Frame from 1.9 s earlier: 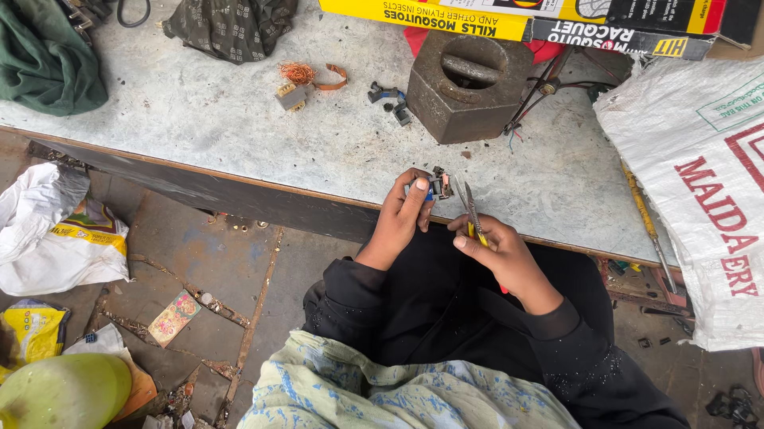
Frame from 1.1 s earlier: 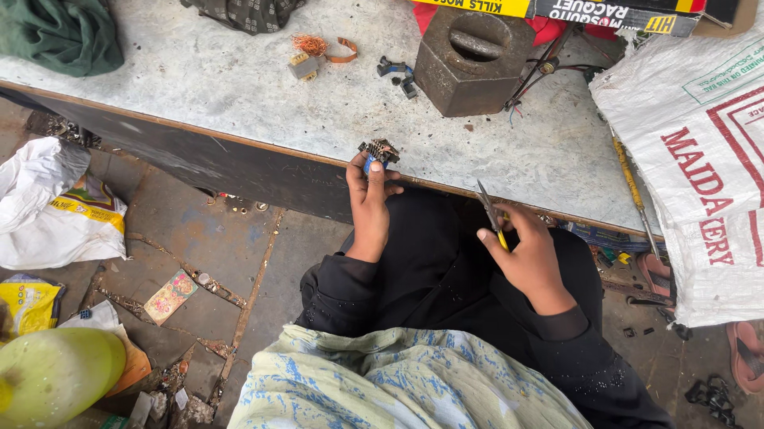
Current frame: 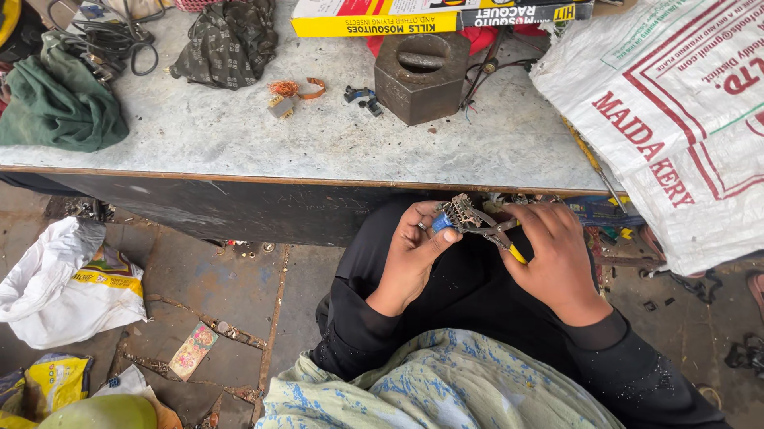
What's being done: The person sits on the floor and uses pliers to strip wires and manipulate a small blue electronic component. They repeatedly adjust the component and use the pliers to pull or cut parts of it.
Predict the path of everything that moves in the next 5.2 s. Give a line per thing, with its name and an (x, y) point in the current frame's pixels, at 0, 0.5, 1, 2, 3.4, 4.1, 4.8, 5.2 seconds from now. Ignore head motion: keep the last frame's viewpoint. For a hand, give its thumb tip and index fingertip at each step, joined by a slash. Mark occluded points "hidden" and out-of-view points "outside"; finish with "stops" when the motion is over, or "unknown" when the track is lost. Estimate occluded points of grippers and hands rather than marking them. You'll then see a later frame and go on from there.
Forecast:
small blue electronic component: (454, 216) (454, 223) (447, 229) (442, 239) (425, 243) (420, 249) (438, 266) (440, 265)
pliers with yellow and red handles: (500, 236) (512, 244) (504, 259) (495, 249) (472, 260) (470, 283) (466, 295) (471, 297)
left hand: (450, 233)/(445, 207) (456, 242)/(443, 215) (446, 243)/(438, 234) (444, 253)/(453, 232) (450, 252)/(454, 239) (448, 244)/(434, 251) (455, 262)/(440, 260) (445, 265)/(442, 254)
right hand: (503, 246)/(508, 206) (506, 252)/(510, 229) (491, 278)/(497, 246) (510, 249)/(506, 232) (480, 262)/(480, 245) (465, 308)/(466, 304) (455, 310)/(446, 302) (455, 301)/(457, 303)

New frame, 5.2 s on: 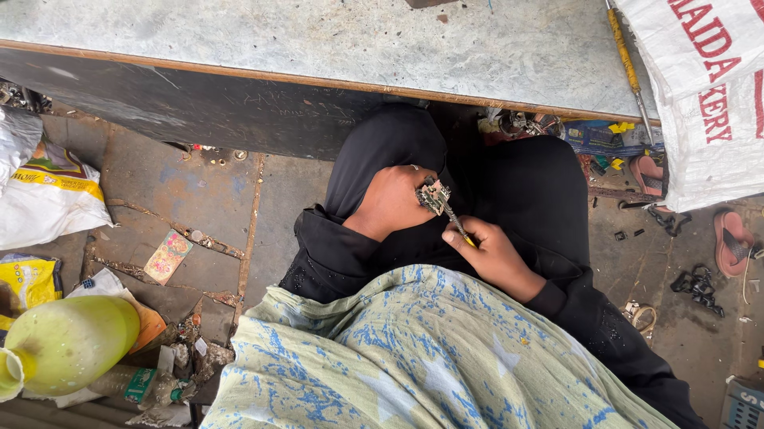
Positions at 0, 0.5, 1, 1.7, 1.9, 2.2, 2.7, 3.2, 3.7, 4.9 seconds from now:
small blue electronic component: (433, 195) (431, 191) (430, 195) (427, 177) (425, 176) (422, 175) (405, 162) (415, 173) (400, 164) (423, 183)
pliers with yellow and red handles: (462, 231) (474, 212) (476, 207) (465, 194) (461, 205) (450, 210) (454, 218) (463, 207) (471, 208) (453, 218)
left hand: (439, 196)/(436, 183) (443, 206)/(436, 200) (445, 222)/(438, 218) (438, 177)/(432, 166) (437, 164)/(427, 163) (437, 158)/(423, 162) (439, 159)/(428, 164) (450, 183)/(448, 176) (436, 161)/(437, 153) (438, 180)/(448, 163)
right hand: (445, 235)/(445, 236) (477, 210)/(477, 203) (485, 210)/(481, 196) (459, 206)/(465, 195) (447, 220)/(454, 221) (445, 236)/(443, 241) (440, 240)/(434, 233) (450, 231)/(440, 219) (472, 231)/(473, 192) (462, 235)/(466, 195)

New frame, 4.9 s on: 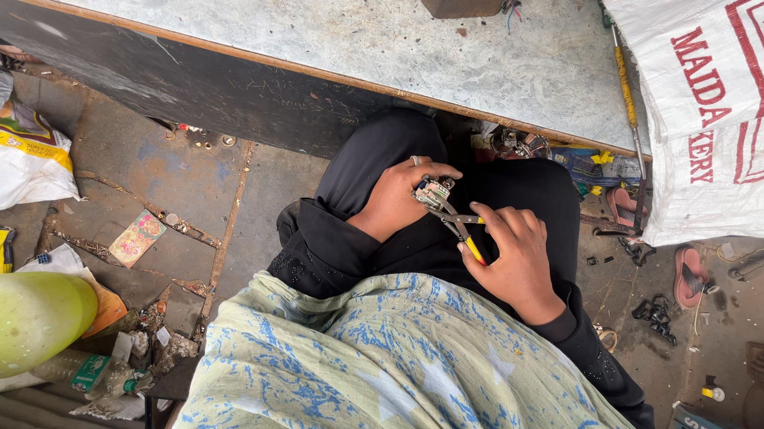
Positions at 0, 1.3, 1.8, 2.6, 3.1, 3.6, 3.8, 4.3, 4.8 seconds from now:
small blue electronic component: (432, 192) (438, 192) (434, 187) (419, 160) (401, 134) (418, 131) (420, 133) (401, 122) (398, 123)
pliers with yellow and red handles: (464, 229) (464, 233) (455, 228) (443, 200) (525, 118) (540, 48) stops
left hand: (446, 190)/(459, 174) (452, 196)/(461, 183) (461, 205)/(447, 200) (453, 166)/(432, 186) (437, 134)/(415, 155) (450, 139)/(442, 138) (446, 141)/(445, 133) (429, 131)/(418, 133) (430, 122)/(421, 129)
right hand: (465, 245)/(473, 207) (461, 261)/(446, 252) (448, 263)/(434, 248) (437, 238)/(425, 218) (506, 147)/(529, 103) (448, 161)/(434, 112) (426, 140)/(420, 123) (416, 120)/(417, 120) (396, 63)/(381, 45)

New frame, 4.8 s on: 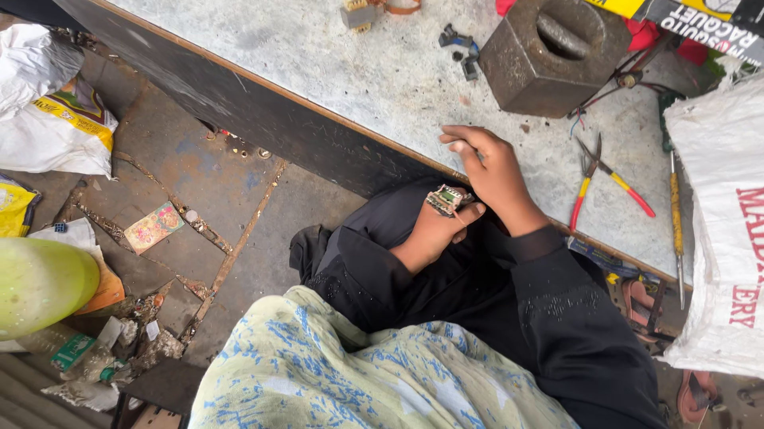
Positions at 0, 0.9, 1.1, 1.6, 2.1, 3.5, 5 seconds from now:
small blue electronic component: (448, 200) (465, 218) (468, 216) (476, 233) (479, 233) (481, 206) (489, 213)
pliers with yellow and red handles: (598, 172) (598, 172) (598, 172) (598, 172) (598, 172) (605, 165) (527, 245)
left hand: (480, 207)/(469, 211) (489, 236)/(487, 231) (490, 233)/(481, 227) (505, 242)/(488, 241) (500, 247)/(491, 238) (504, 221)/(489, 201) (509, 237)/(503, 221)
right hand: (459, 147)/(448, 127) (474, 253)/(485, 232) (489, 242)/(494, 235) (588, 215)/(588, 219) (501, 236)/(497, 212) (562, 208)/(626, 176) (524, 285)/(550, 235)

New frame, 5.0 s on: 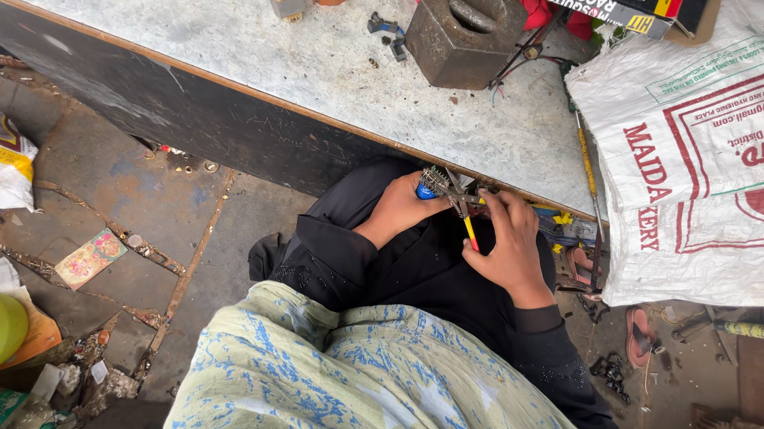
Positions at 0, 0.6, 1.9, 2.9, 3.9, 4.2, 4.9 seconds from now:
small blue electronic component: (431, 184) (435, 188) (436, 188) (435, 184) (437, 191) stops
pliers with yellow and red handles: (466, 205) (463, 207) (465, 214) (464, 207) (467, 214) (472, 222) (467, 217)
left hand: (450, 202)/(444, 191) (445, 203)/(435, 193) (453, 203)/(446, 186) (446, 201)/(443, 186) (445, 205)/(434, 192) (457, 219)/(444, 204) (450, 214)/(441, 177)
right hand: (468, 243)/(483, 192) (469, 241)/(478, 194) (471, 252)/(473, 204) (472, 242)/(484, 193) (475, 248)/(477, 206) (483, 260)/(469, 229) (473, 245)/(481, 203)

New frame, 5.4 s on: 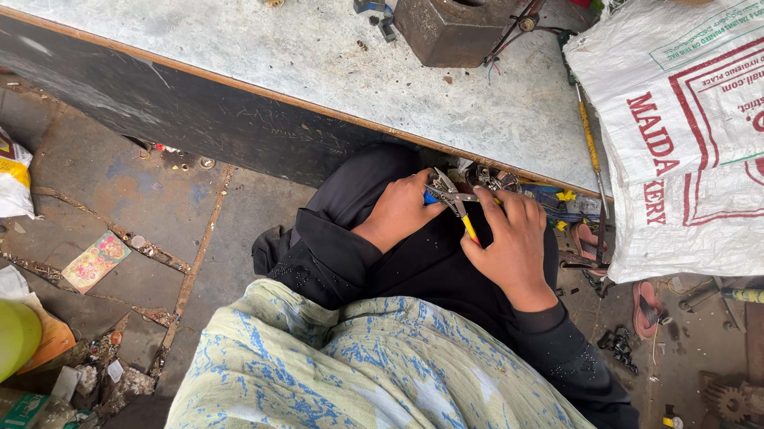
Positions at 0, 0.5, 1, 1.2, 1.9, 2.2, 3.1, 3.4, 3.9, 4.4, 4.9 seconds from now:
small blue electronic component: (436, 187) (435, 186) (435, 193) (427, 189) (426, 191) (428, 186) (426, 192) (428, 191) (414, 169) (422, 163) (432, 179)
pliers with yellow and red handles: (463, 205) (460, 206) (467, 222) (481, 210) (476, 205) (473, 200) (466, 214) (466, 213) (516, 162) (529, 115) (529, 115)
left hand: (442, 204)/(434, 173) (438, 202)/(430, 171) (445, 207)/(441, 179) (449, 208)/(437, 175) (445, 209)/(438, 194) (449, 200)/(439, 193) (442, 214)/(443, 209) (445, 212)/(445, 205) (437, 184)/(429, 174) (428, 175)/(435, 164) (430, 184)/(442, 157)
right hand: (470, 232)/(478, 190) (462, 234)/(474, 193) (464, 251)/(459, 213) (477, 245)/(481, 200) (480, 228)/(489, 189) (475, 221)/(487, 187) (468, 243)/(470, 204) (469, 242)/(476, 201) (511, 194)/(527, 153) (500, 151)/(512, 124) (447, 200)/(448, 178)

